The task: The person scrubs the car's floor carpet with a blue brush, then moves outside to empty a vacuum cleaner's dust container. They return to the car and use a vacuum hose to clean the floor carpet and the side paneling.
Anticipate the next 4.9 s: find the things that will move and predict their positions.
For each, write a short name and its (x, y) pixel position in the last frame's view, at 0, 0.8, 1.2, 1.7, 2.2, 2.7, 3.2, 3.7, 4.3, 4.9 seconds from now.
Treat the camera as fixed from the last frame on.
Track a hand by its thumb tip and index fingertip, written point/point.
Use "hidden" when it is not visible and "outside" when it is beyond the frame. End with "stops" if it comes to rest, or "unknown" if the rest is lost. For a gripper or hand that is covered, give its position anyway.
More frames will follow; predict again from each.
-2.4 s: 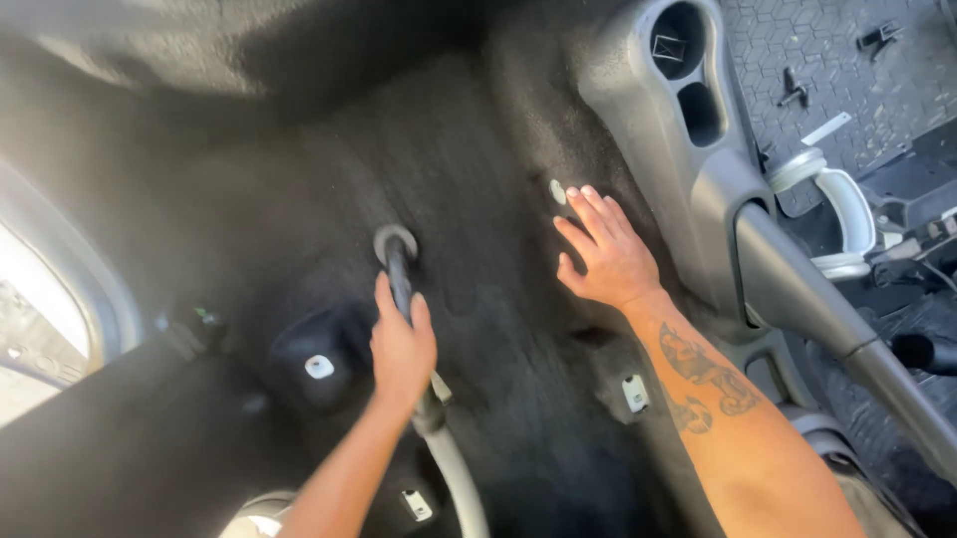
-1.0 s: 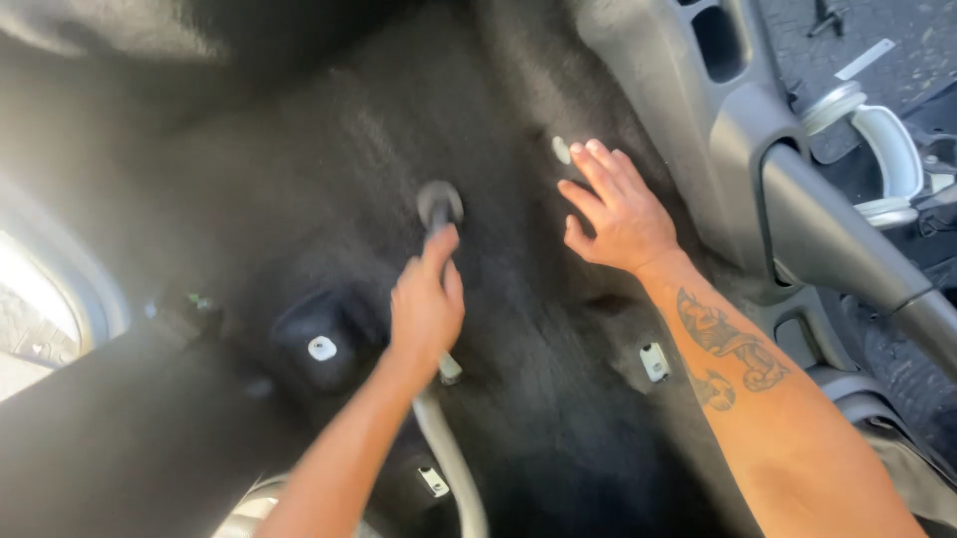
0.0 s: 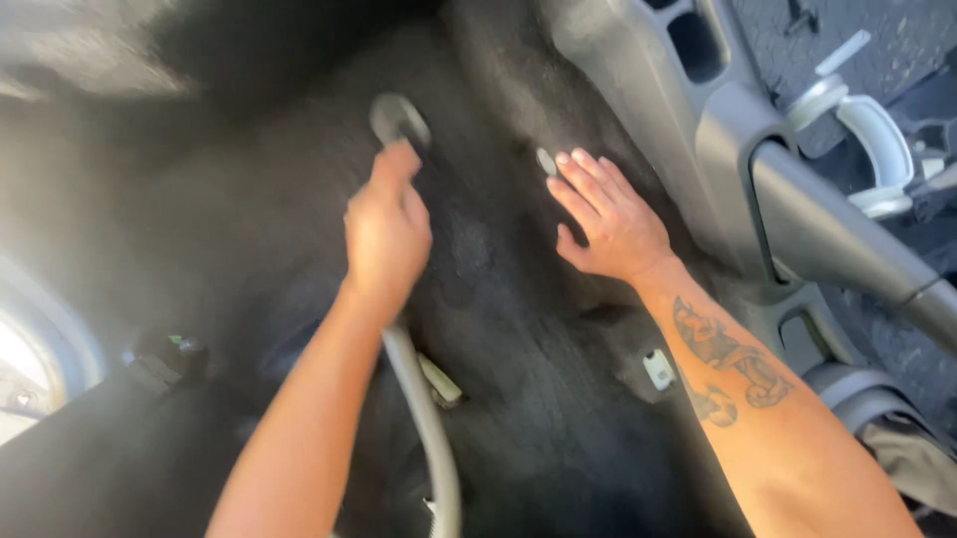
gray vacuum hose with round brush nozzle: (392, 254) (522, 274) (519, 255) (498, 202) (501, 164) (439, 52) outside outside outside outside
left hand: (410, 197)/(415, 159) (527, 226)/(517, 185) (547, 198)/(556, 143) (544, 148)/(565, 98) (531, 106)/(542, 38) outside outside outside outside outside
right hand: (558, 222)/(544, 174) (550, 239)/(566, 165) (574, 230)/(563, 190) (576, 225)/(557, 180) (579, 224)/(564, 186) (578, 220)/(561, 179) (569, 221)/(554, 182) (584, 16)/outside outside outside

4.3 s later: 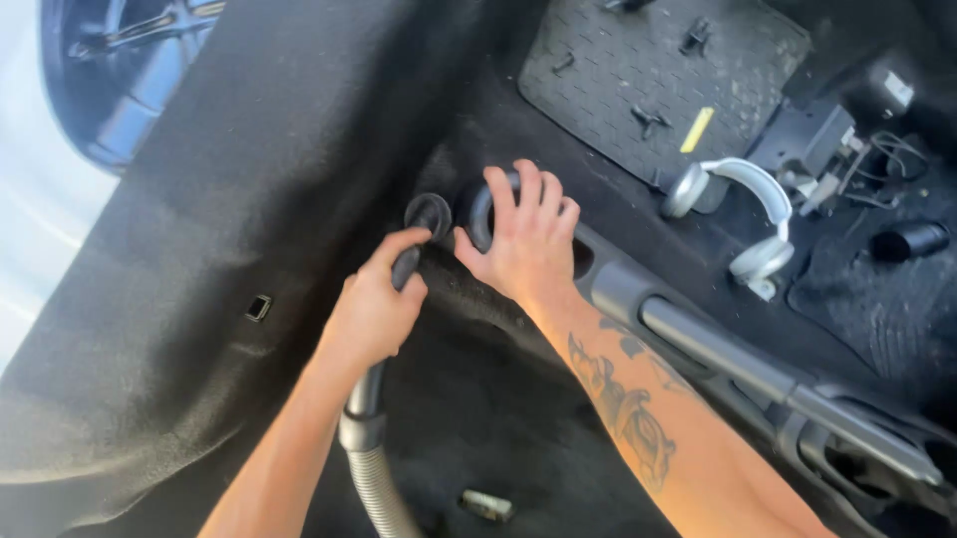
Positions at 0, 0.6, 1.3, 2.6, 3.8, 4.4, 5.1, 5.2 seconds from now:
gray vacuum hose with round brush nozzle: (377, 329) (413, 238) (393, 263) (371, 300) (380, 250) (388, 303) (415, 301) (444, 235)
left hand: (413, 263)/(429, 220) (441, 195)/(463, 156) (432, 224)/(444, 169) (407, 251)/(421, 204) (412, 255)/(432, 199) (391, 334)/(374, 259) (402, 326)/(428, 264) (410, 292)/(449, 223)
right hand: (458, 222)/(488, 157) (462, 220)/(494, 144) (464, 220)/(502, 150) stops

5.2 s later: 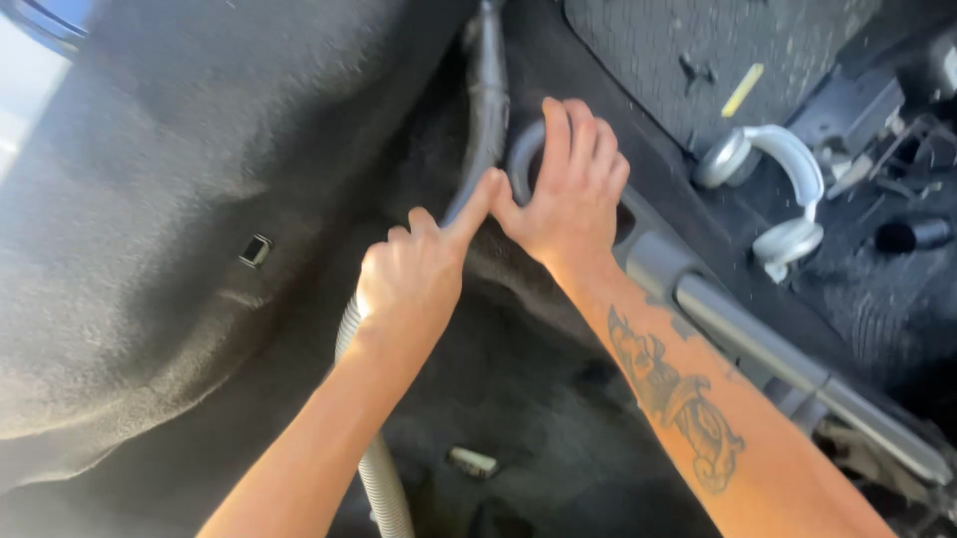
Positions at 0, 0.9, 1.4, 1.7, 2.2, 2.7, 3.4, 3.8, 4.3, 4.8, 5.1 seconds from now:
gray vacuum hose with round brush nozzle: (464, 202) (419, 263) (397, 301) (400, 287) (420, 287) (491, 187) (434, 297) (431, 289) (511, 188) (429, 345) (429, 277)
left hand: (419, 262)/(473, 189) (384, 314)/(439, 238) (376, 325)/(429, 249) (371, 331)/(425, 258) (398, 318)/(447, 246) (494, 264)/(490, 161) (455, 342)/(427, 242) (457, 336)/(423, 236) (496, 243)/(496, 152) (465, 364)/(417, 279) (410, 348)/(438, 266)
right hand: (494, 184)/(547, 110) (499, 185)/(547, 113) (500, 181)/(547, 110) (509, 180)/(543, 116) (504, 176)/(540, 114) (513, 179)/(518, 127) (492, 181)/(512, 126) (495, 181)/(513, 127) (517, 189)/(529, 140) (496, 187)/(511, 131) (498, 187)/(515, 131)

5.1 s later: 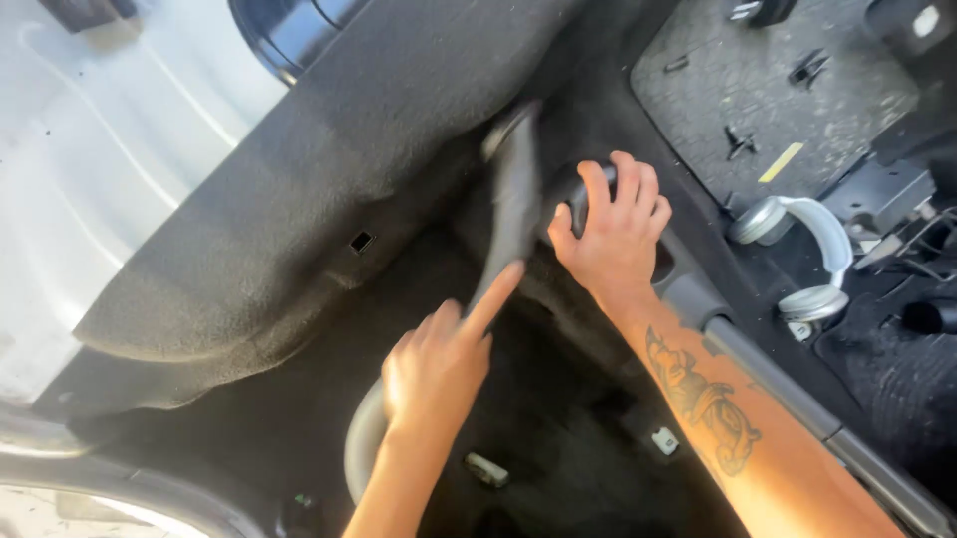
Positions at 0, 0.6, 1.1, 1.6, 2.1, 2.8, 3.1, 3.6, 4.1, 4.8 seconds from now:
gray vacuum hose with round brush nozzle: (492, 284) (478, 297) (518, 238) (482, 267) (444, 319) (457, 304) (502, 244) (444, 326) (467, 284) (438, 345)
left hand: (464, 345)/(505, 275) (464, 343)/(498, 275) (476, 276)/(533, 232) (437, 307)/(491, 252) (427, 345)/(472, 279) (442, 352)/(477, 280) (462, 295)/(513, 235) (428, 350)/(465, 285) (456, 329)/(491, 272) (427, 381)/(441, 314)

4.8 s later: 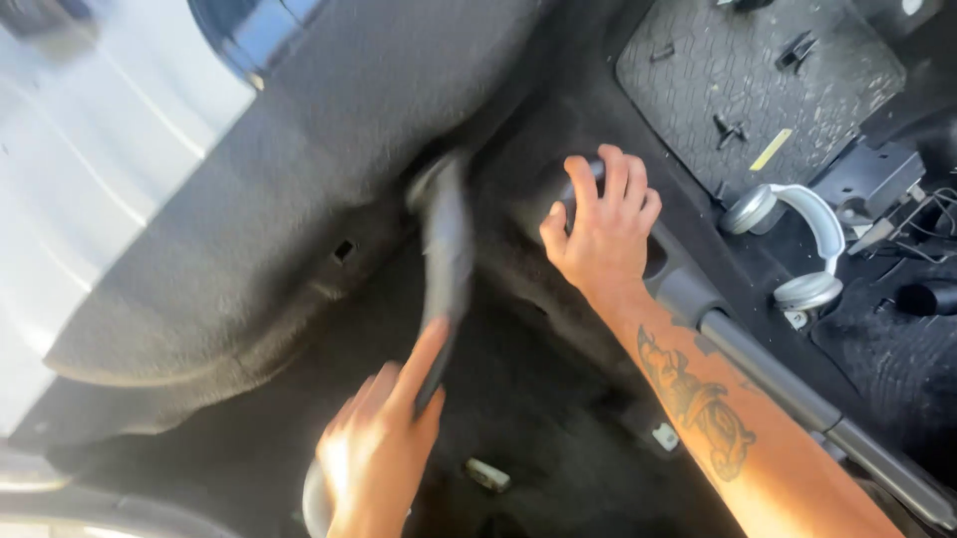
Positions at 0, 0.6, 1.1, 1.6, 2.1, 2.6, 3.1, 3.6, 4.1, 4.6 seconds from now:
gray vacuum hose with round brush nozzle: (437, 344) (496, 203) (566, 151) (492, 298) (435, 251) (526, 98) (429, 164) (296, 295) (160, 525) outside
left hand: (426, 380)/(438, 312) (512, 263)/(463, 157) (523, 244)/(546, 144) (480, 361)/(496, 256) (471, 296)/(412, 189) (523, 191)/(471, 72) (454, 246)/(389, 127) (340, 366)/(244, 279) (254, 524)/(148, 462) outside/(160, 475)

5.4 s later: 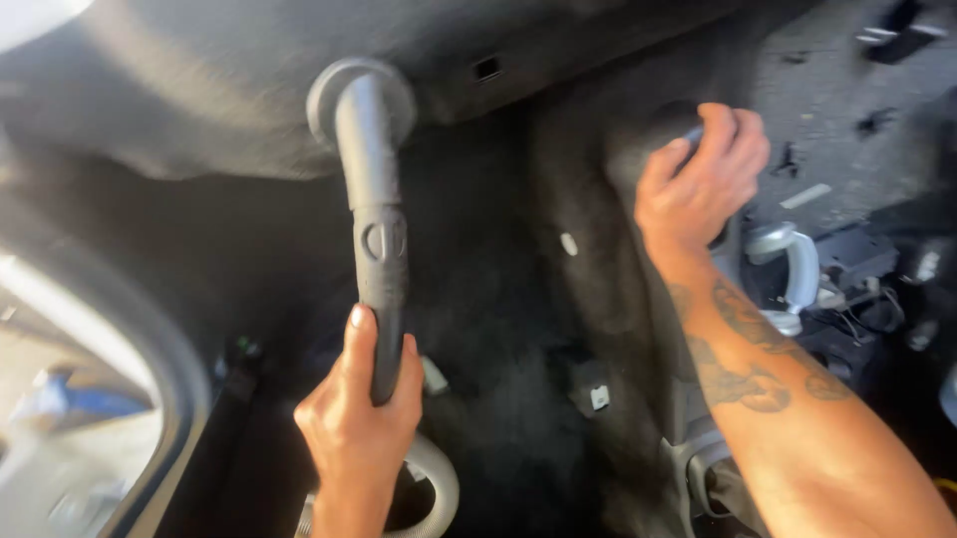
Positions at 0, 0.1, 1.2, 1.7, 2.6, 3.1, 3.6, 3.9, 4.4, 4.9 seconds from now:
gray vacuum hose with round brush nozzle: (383, 329) (495, 226) (398, 223) (499, 193) (534, 172) (583, 167) (548, 187) (518, 189) (442, 197) (466, 196)
left hand: (416, 327)/(394, 292) (477, 269)/(497, 226) (376, 293)/(403, 200) (468, 268)/(467, 153) (506, 233)/(537, 113) (537, 246)/(569, 132) (535, 226)/(520, 152) (478, 219)/(552, 183) (401, 215)/(480, 196) (447, 216)/(508, 190)

